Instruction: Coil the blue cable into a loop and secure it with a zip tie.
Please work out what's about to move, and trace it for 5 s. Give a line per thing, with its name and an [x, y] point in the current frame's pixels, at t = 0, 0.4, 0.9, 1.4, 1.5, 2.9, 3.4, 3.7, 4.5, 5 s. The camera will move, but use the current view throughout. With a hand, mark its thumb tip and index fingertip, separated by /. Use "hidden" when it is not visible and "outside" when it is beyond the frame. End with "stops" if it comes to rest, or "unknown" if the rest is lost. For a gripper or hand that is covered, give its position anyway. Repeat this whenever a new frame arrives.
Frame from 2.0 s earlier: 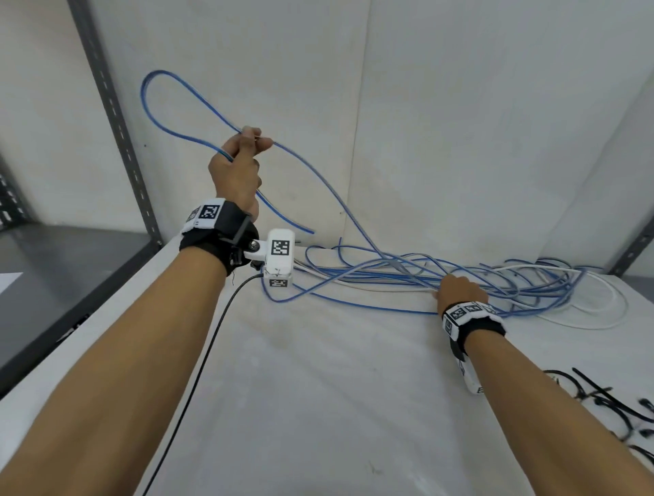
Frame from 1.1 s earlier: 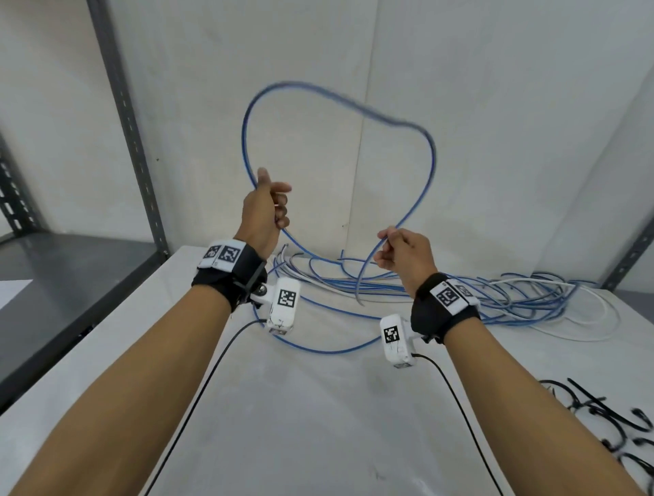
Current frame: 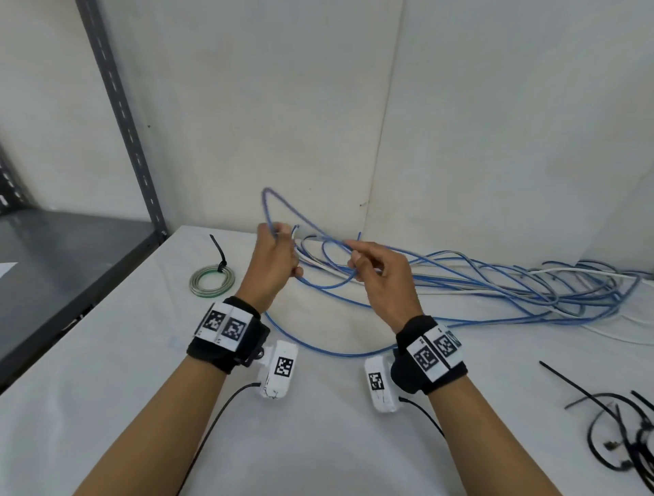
blue cable: [307, 221] [342, 232] [344, 290] [341, 277] [341, 274] [321, 234] [347, 280] [336, 244] [346, 293] [345, 251]
left hand: [286, 229]/[292, 235] [339, 286]/[353, 285] [338, 289]/[342, 296] [337, 271]/[341, 278] [333, 264]/[339, 271] [293, 200]/[302, 226] [345, 237]/[334, 264] [314, 203]/[310, 230] [348, 282]/[349, 276] [330, 239]/[331, 239]
right hand: [358, 254]/[346, 245] [346, 270]/[348, 229] [341, 265]/[345, 265] [369, 238]/[370, 244] [369, 236]/[370, 243] [346, 243]/[345, 242] [360, 257]/[357, 255] [371, 235]/[373, 241] [354, 278]/[356, 277] [379, 236]/[382, 234]

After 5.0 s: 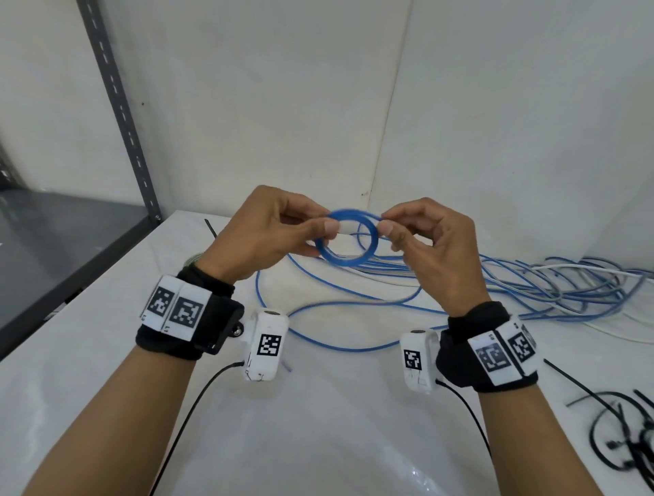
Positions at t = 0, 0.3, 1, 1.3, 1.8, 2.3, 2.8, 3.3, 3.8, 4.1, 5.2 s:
blue cable: [347, 237] [359, 212] [334, 228] [326, 211] [339, 236] [348, 240] [348, 238] [337, 216] [345, 275] [343, 280] [337, 234]
left hand: [332, 224]/[333, 225] [335, 202]/[343, 211] [317, 180]/[309, 219] [297, 170]/[299, 208] [323, 186]/[339, 229] [349, 207]/[346, 232] [342, 210]/[350, 225] [322, 200]/[331, 209] [351, 254]/[351, 255] [342, 264]/[341, 262] [326, 184]/[321, 224]
right hand: [384, 223]/[387, 221] [389, 212]/[392, 207] [386, 218]/[383, 216] [364, 225]/[367, 225] [368, 230]/[374, 228] [377, 222]/[380, 218] [372, 231]/[371, 213] [383, 219]/[382, 214] [358, 258]/[360, 251] [361, 251]/[357, 246] [382, 220]/[380, 215]

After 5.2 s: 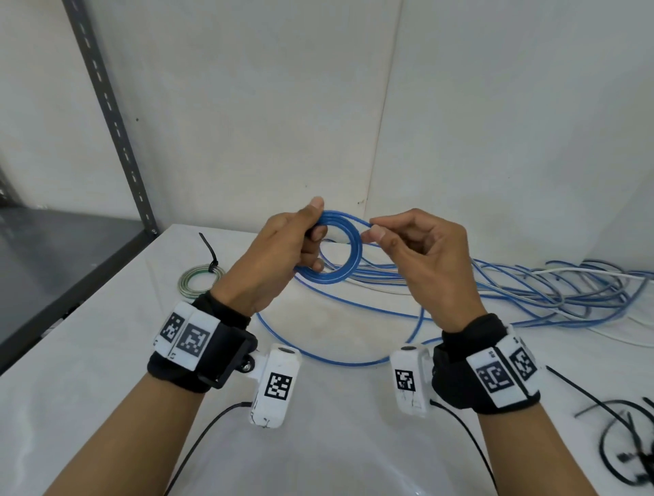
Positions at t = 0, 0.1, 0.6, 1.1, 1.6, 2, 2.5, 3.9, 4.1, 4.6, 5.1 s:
blue cable: [330, 246] [332, 241] [348, 280] [341, 232] [336, 249] [336, 235] [337, 231] [332, 263] [337, 259] [325, 247] [357, 227]
left hand: [318, 196]/[314, 237] [313, 189]/[313, 233] [353, 241]/[349, 269] [319, 195]/[328, 223] [326, 201]/[320, 243] [310, 189]/[312, 229] [302, 188]/[311, 223] [335, 232]/[340, 247] [340, 229]/[346, 239] [323, 215]/[332, 225] [336, 235]/[339, 226]
right hand: [376, 230]/[374, 226] [364, 234]/[366, 226] [366, 251]/[358, 242] [371, 227]/[371, 220] [377, 230]/[368, 223] [356, 231]/[365, 227] [350, 234]/[362, 210] [386, 221]/[379, 217] [395, 215]/[390, 213] [361, 240]/[364, 240] [387, 225]/[392, 216]

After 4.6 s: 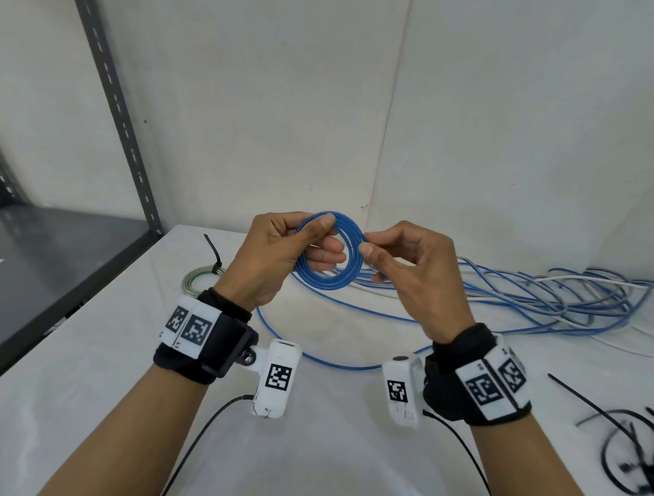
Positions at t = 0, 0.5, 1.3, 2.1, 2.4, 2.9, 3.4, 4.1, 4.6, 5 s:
blue cable: [329, 251] [362, 232] [365, 213] [340, 251] [324, 302] [329, 275] [335, 280] [334, 286] [341, 286] [372, 339]
black zip tie: [595, 406] [595, 406] [595, 406] [595, 406] [595, 406] [595, 406] [595, 406] [595, 406] [595, 406] [569, 382]
left hand: [328, 219]/[336, 229] [341, 239]/[343, 230] [341, 232]/[345, 223] [343, 246]/[339, 227] [333, 290]/[331, 283] [324, 265]/[326, 255] [326, 278]/[330, 266] [329, 236]/[334, 277] [337, 246]/[336, 272] [378, 303]/[373, 328]
right hand: [365, 244]/[368, 244] [392, 230]/[397, 221] [391, 223]/[399, 211] [357, 266]/[358, 226] [344, 293]/[329, 263] [352, 261]/[344, 241] [361, 269]/[354, 244] [354, 273]/[346, 250] [361, 271]/[353, 250] [471, 315]/[482, 320]

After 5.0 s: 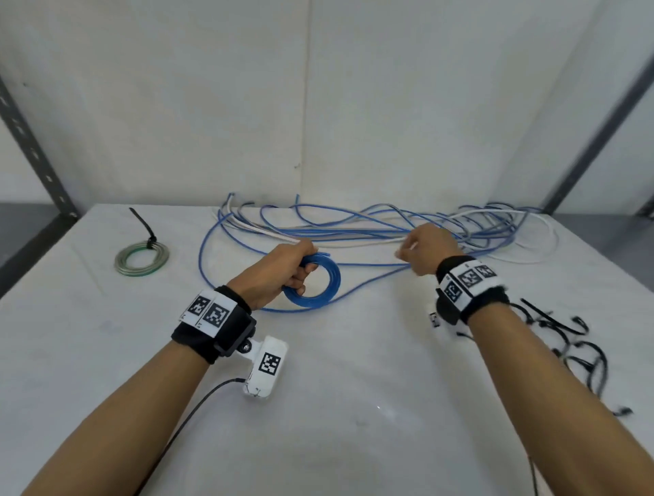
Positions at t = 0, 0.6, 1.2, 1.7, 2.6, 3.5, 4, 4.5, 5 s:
blue cable: [312, 280] [309, 272] [252, 228] [240, 216] [249, 209] [257, 213] [261, 206] [276, 218] [287, 235]
black zip tie: [455, 281] [433, 262] [261, 194] [227, 178] [264, 199] [263, 197] [276, 197] [281, 198] [295, 187]
left hand: [314, 249]/[311, 270] [312, 234]/[309, 258] [249, 202]/[253, 221] [237, 189]/[253, 196] [262, 187]/[275, 190] [261, 183]/[274, 191] [272, 188]/[281, 194] [287, 194]/[294, 206] [302, 200]/[302, 223]
right hand: [395, 251]/[404, 253] [419, 233]/[418, 231] [294, 187]/[279, 190] [270, 208]/[257, 207] [285, 201]/[278, 210] [284, 195]/[281, 202] [293, 192]/[286, 201] [301, 174]/[298, 172] [307, 174]/[305, 174]

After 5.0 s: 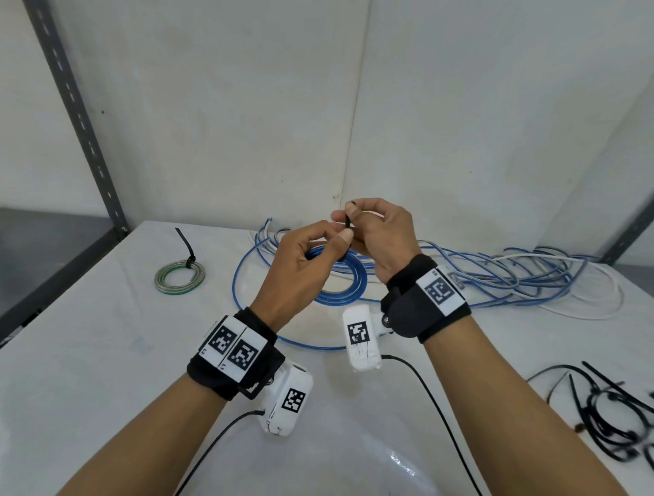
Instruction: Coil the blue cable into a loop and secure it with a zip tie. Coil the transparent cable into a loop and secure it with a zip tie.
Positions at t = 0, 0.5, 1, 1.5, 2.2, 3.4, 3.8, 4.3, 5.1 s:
blue cable: [337, 275] [334, 289] [304, 291] [251, 286] [172, 284] [161, 290] stops
black zip tie: [347, 224] [351, 236] [321, 238] [254, 222] [173, 247] stops
translucent bluish cable: hidden hidden hidden hidden hidden [293, 256] [341, 218] [339, 79] [316, 167]
left hand: [347, 235]/[344, 258] [348, 252]/[340, 270] [314, 249]/[316, 270] [249, 263]/[251, 268] [158, 289]/[147, 285] [293, 258]/[267, 272] [239, 193]/[236, 222] [225, 177]/[237, 202] [273, 221]/[280, 240]
right hand: [352, 207]/[348, 207] [360, 208]/[356, 209] [336, 209]/[332, 213] [247, 191]/[262, 188] [180, 281]/[203, 285] [295, 258]/[305, 262] [434, 267]/[434, 267] [424, 171]/[409, 165] [346, 225]/[356, 213]

